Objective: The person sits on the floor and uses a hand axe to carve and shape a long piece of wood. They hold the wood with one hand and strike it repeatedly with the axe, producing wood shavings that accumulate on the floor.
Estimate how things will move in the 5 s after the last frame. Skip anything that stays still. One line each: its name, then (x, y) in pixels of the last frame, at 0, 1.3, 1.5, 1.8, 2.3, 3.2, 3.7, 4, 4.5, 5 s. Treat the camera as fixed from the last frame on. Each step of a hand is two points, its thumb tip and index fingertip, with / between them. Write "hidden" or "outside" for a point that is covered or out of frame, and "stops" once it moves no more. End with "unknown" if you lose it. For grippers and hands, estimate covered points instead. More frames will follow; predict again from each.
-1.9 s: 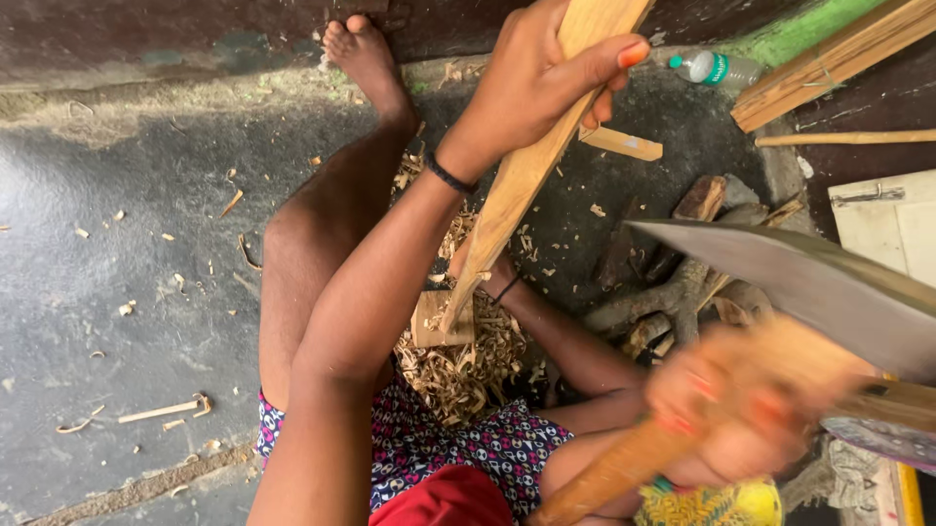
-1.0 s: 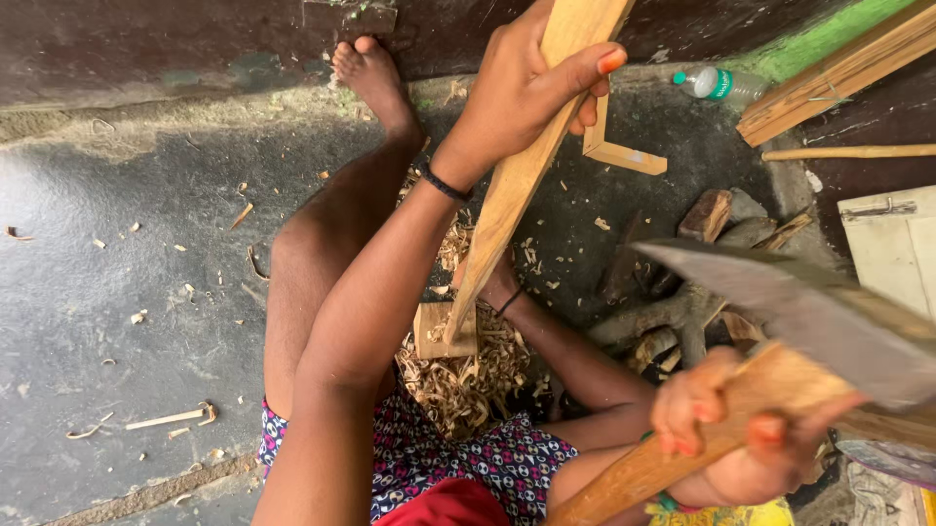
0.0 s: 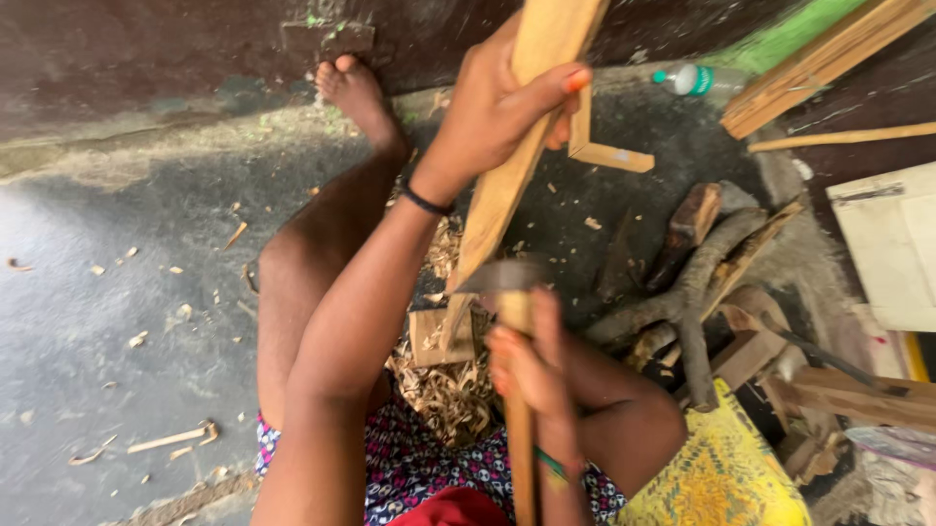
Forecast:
long tapered piece of wood: (512, 168) hidden hidden (451, 160) (472, 148) (464, 137) (449, 137) (432, 133) (446, 142) (467, 146)
hand axe with wooden handle: (516, 358) (514, 407) (529, 408) (539, 407) (526, 390) (514, 382) (529, 424) (526, 419) (545, 378) (484, 364)
small square wooden block: (442, 336) (442, 336) (442, 336) (442, 336) (439, 351) (423, 311) stops
right hand: (506, 333)/(528, 286) (492, 358)/(494, 346) (498, 360)/(504, 358) (501, 367)/(512, 334) (446, 378)/(451, 316) (460, 322)/(476, 283) (509, 357)/(526, 356) (497, 358)/(509, 355) (531, 332)/(553, 309) (453, 325)/(475, 289)

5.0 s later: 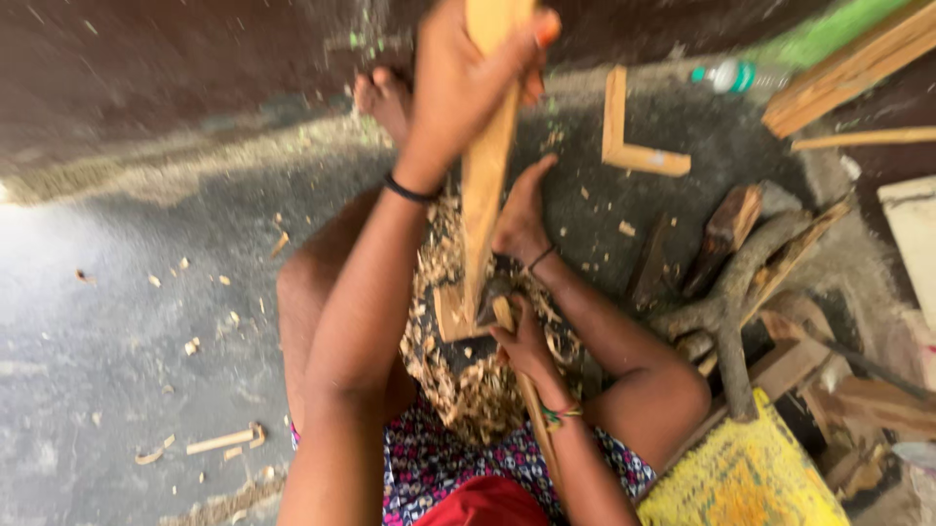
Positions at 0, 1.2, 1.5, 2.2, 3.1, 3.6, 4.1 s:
long tapered piece of wood: (491, 143) (499, 133) (532, 130) (570, 156) (537, 133) (549, 135) (560, 148)
hand axe with wooden handle: (521, 365) (518, 360) (601, 345) (634, 375) (753, 426) (574, 349) (562, 347)
left hand: (543, 27)/(541, 23) (541, 40)/outside (596, 75)/(583, 32) (640, 110)/(632, 64) (596, 70)/(585, 31) (608, 92)/(599, 54) (614, 86)/(603, 44)
right hand: (489, 325)/(512, 289) (496, 320)/(523, 281) (591, 298)/(595, 262) (648, 335)/(659, 307) (778, 437)/(712, 385) (585, 296)/(586, 267) (580, 305)/(599, 272)

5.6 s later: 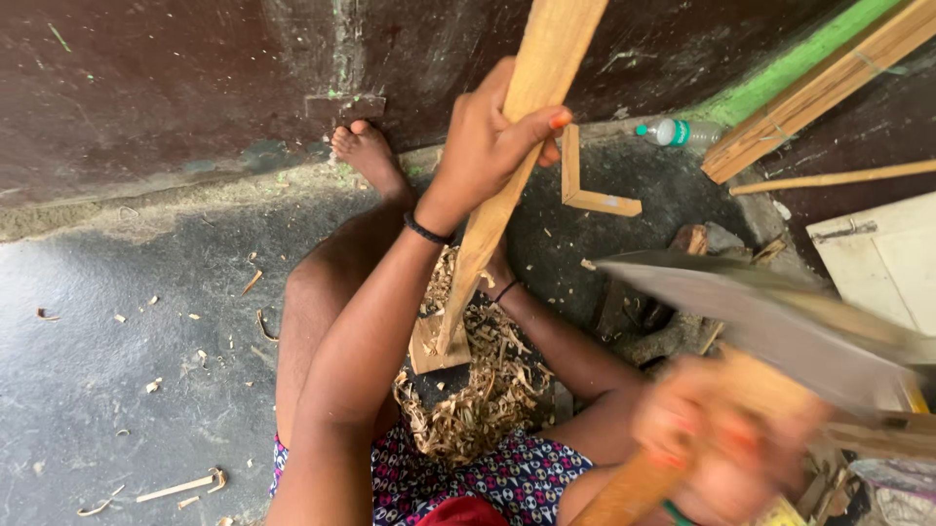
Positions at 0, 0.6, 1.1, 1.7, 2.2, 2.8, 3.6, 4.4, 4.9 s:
long tapered piece of wood: (518, 168) (518, 178) (495, 173) (493, 177) (498, 170) (491, 173) (488, 181) (485, 172) (483, 173)
hand axe with wooden handle: (724, 409) (663, 376) (532, 353) (629, 360) (641, 347) (528, 351) (524, 355) (521, 349) (620, 367)
left hand: (565, 116)/(554, 96) (563, 132)/(551, 104) (533, 100)/(526, 78) (542, 105)/(534, 81) (547, 108)/(539, 79) (537, 101)/(526, 78) (539, 108)/(534, 82) (537, 95)/(529, 77) (538, 98)/(529, 75)
right hand: (445, 246)/(454, 219) (526, 296)/(515, 262) (524, 302)/(546, 255) (470, 217)/(454, 209) (518, 263)/(526, 233) (516, 305)/(539, 258) (516, 316)/(536, 279) (509, 307)/(541, 256) (609, 338)/(598, 314)

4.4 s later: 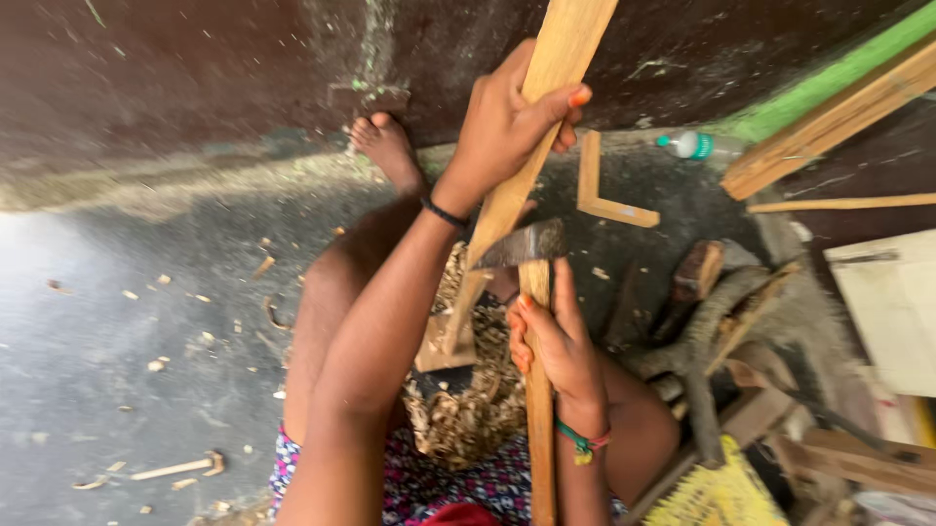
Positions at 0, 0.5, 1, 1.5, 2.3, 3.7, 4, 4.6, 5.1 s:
long tapered piece of wood: (524, 168) (521, 169) (529, 167) (525, 178) (521, 166) (550, 180) (546, 183) (565, 167) (562, 161)
hand axe with wooden handle: (538, 348) (644, 372) (653, 357) (518, 359) (518, 353) (516, 364) (657, 401) (520, 353) (648, 407)
left hand: (586, 94)/(578, 76) (586, 97)/(577, 73) (588, 102)/(582, 71) (583, 82)/(573, 60) (578, 82)/(565, 59) (599, 115)/(591, 84) (593, 126)/(586, 94) (617, 123)/(617, 72) (617, 103)/(613, 76)
right hand: (531, 305)/(562, 257) (636, 343)/(622, 317) (552, 308)/(574, 270) (511, 312)/(542, 269) (506, 310)/(531, 267) (496, 323)/(518, 275) (494, 282)/(507, 264) (505, 334)/(537, 287) (613, 353)/(639, 317)

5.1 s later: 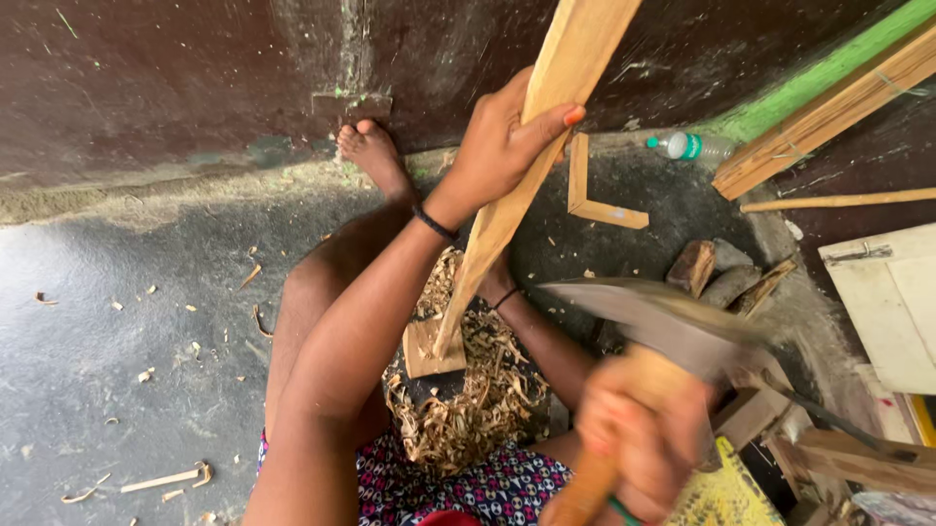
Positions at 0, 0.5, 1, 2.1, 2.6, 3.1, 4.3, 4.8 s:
long tapered piece of wood: (532, 172) (535, 177) (523, 173) (517, 172) (510, 181) (499, 185) (511, 179) (517, 182)
hand axe with wooden handle: (632, 409) (570, 376) (503, 360) (606, 370) (483, 388) (652, 403) (513, 357) (600, 389)
left hand: (578, 116)/(575, 91) (567, 125)/(566, 97) (563, 121)/(557, 101) (552, 115)/(553, 104) (537, 123)/(542, 117) (530, 116)/(531, 108) (551, 113)/(553, 101) (564, 121)/(566, 105)
right hand: (594, 357)/(619, 320) (556, 344)/(584, 308) (481, 331)/(511, 277) (594, 335)/(615, 293) (469, 364)/(491, 310) (625, 365)/(650, 307) (497, 327)/(519, 276) (568, 357)/(595, 325)

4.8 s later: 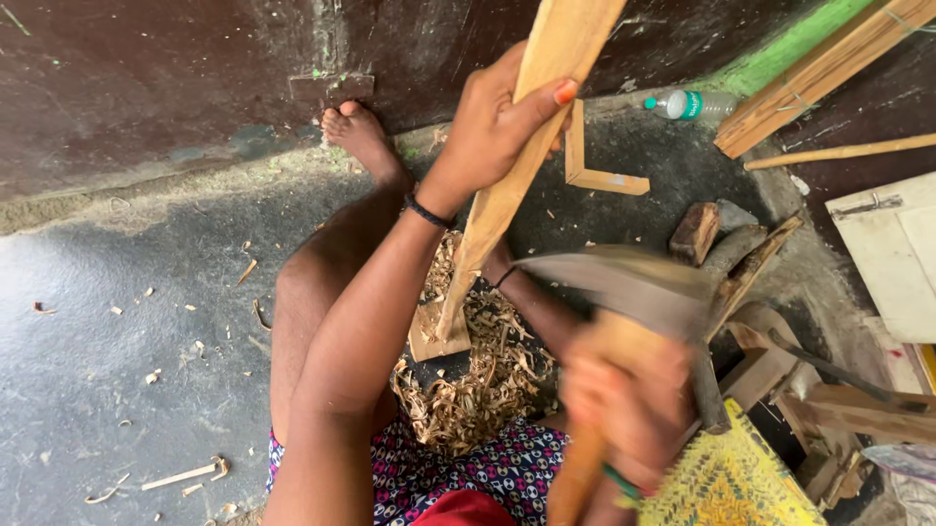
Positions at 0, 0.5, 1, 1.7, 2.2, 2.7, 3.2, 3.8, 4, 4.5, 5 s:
long tapered piece of wood: (521, 161) (542, 162) (516, 154) (514, 159) (507, 153) (520, 147) (503, 152) (506, 154) (509, 153) (525, 151) (513, 152)
hand axe with wooden handle: (611, 380) (572, 367) (501, 344) (539, 363) (642, 363) (521, 346) (614, 385) (649, 382) (650, 394) (569, 359) (509, 350)
left hand: (572, 91)/(574, 72) (585, 89)/(586, 49) (563, 78)/(562, 62) (548, 69)/(547, 59) (557, 76)/(557, 53) (558, 83)/(562, 65) (553, 75)/(556, 54) (549, 79)/(550, 60) (550, 75)/(550, 58) (565, 86)/(563, 59) (560, 72)/(561, 42)
right hand: (577, 347)/(605, 312) (554, 315)/(587, 258) (487, 330)/(510, 282) (529, 325)/(544, 292) (615, 348)/(677, 279) (498, 316)/(531, 259) (594, 367)/(605, 343) (631, 354)/(627, 347) (601, 353)/(614, 328) (553, 334)/(572, 310) (490, 325)/(522, 268)

